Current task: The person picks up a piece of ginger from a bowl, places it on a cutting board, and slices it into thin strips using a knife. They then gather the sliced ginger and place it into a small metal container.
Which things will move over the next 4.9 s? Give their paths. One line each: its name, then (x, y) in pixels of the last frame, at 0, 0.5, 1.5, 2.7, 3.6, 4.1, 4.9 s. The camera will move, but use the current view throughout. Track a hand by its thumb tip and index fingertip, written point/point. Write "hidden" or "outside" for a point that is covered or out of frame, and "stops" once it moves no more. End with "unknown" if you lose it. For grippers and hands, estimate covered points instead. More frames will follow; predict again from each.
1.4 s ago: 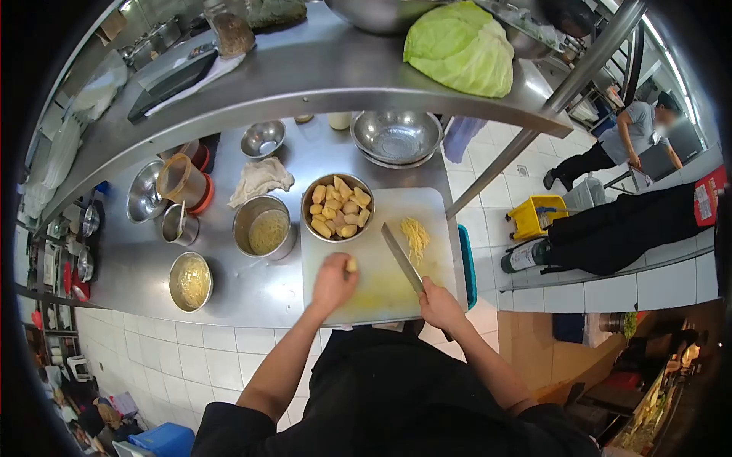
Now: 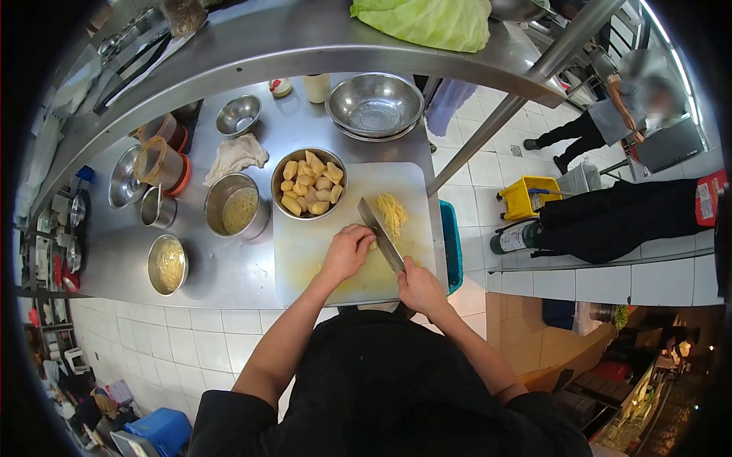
kitchen knife: (382, 236) (376, 256) (372, 249) (369, 243) (367, 244) (364, 240) (361, 239)
piece of peeled ginger: (372, 243) (365, 262) stops
left hand: (371, 241)/(372, 237) (360, 267)/(366, 259) stops
right hand: (401, 272)/(408, 270) (401, 295)/(404, 289) (400, 296)/(403, 288) (390, 291)/(396, 283) (388, 289)/(395, 283) (383, 288)/(388, 276) (380, 284)/(387, 278)

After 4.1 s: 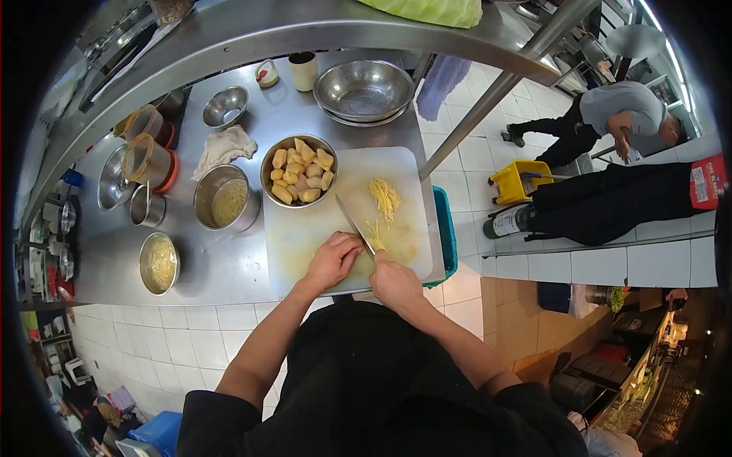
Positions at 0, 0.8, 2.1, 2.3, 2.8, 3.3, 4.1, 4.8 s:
right hand: (378, 274)/(383, 262) (375, 270)/(382, 264) (374, 275)/(380, 265) (372, 269)/(379, 262) (384, 288)/(393, 281) (374, 272)/(381, 267) stops

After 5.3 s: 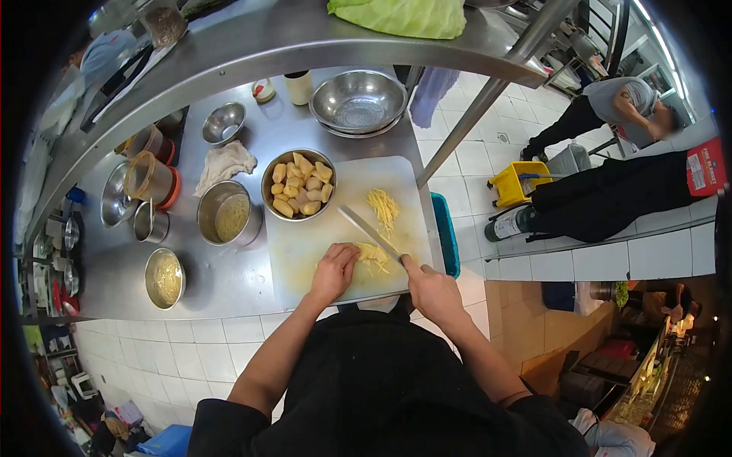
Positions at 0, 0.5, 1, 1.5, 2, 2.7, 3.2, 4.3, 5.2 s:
kitchen knife: (371, 234) (352, 262) (334, 249) (202, 250) (346, 238) (428, 273) (424, 274) (392, 265) (359, 241)
piece of peeled ginger: (368, 254) (373, 253) (373, 253) (373, 253) (373, 253) (375, 259) (366, 257) (357, 263) (364, 261)
ginger trimmings: (355, 257) (365, 256) (357, 244) (213, 235) hidden hidden hidden hidden hidden
left hand: (356, 257)/(358, 252) (382, 301)/(380, 266) (381, 298)/(380, 264) (268, 262)/(234, 213) (209, 184)/(213, 185) (380, 262)/(382, 250) (368, 263)/(372, 254) (361, 273)/(351, 254) (353, 269)/(359, 263)
right hand: (408, 281)/(412, 269) (394, 290)/(398, 280) (382, 275)/(386, 265) (250, 239)/(249, 234) (394, 266)/(399, 255) (460, 298)/(463, 294) (452, 299)/(451, 303) (427, 290)/(430, 287) (395, 277)/(396, 273)

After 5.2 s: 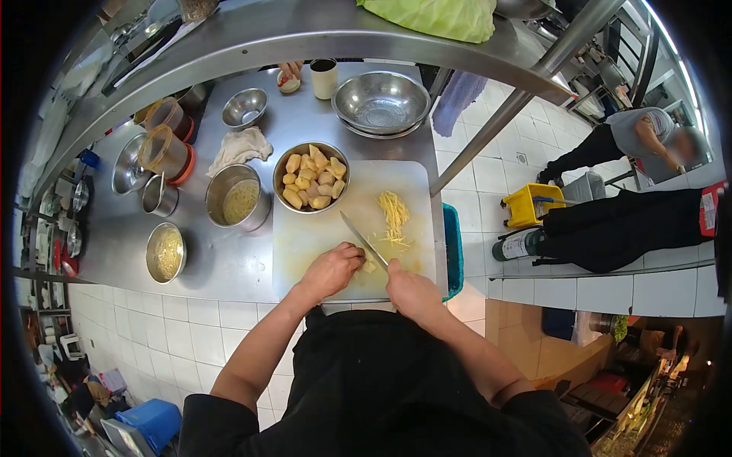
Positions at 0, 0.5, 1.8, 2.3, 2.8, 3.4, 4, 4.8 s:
right hand: (396, 282)/(397, 278) (391, 279)/(393, 273) (393, 273)/(394, 267) (391, 272)/(393, 265) (393, 278)/(394, 272) (383, 279)/(385, 271) stops

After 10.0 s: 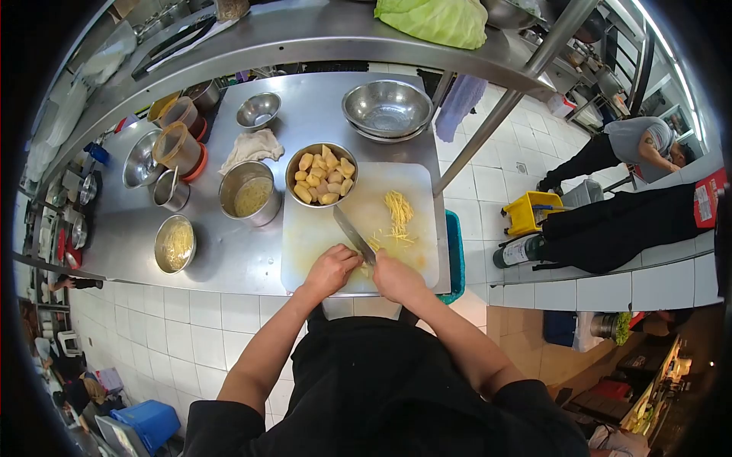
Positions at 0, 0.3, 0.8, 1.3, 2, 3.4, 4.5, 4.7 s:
kitchen knife: (355, 235) (353, 235) (355, 235) (355, 240) (351, 236) (353, 243) (401, 221) (415, 206)
left hand: (353, 267)/(359, 262) (354, 266)/(361, 261) (354, 267)/(360, 262) (355, 269)/(362, 263) (356, 269)/(361, 263) (359, 278)/(364, 271) (315, 198)/(307, 181) (322, 196)/(308, 179)
right hand: (379, 271)/(382, 269) (380, 271)/(382, 268) (381, 271)/(382, 267) (385, 274)/(388, 269) (380, 270)/(383, 265) (383, 274)/(386, 270) (419, 250)/(424, 248) (428, 243)/(434, 241)

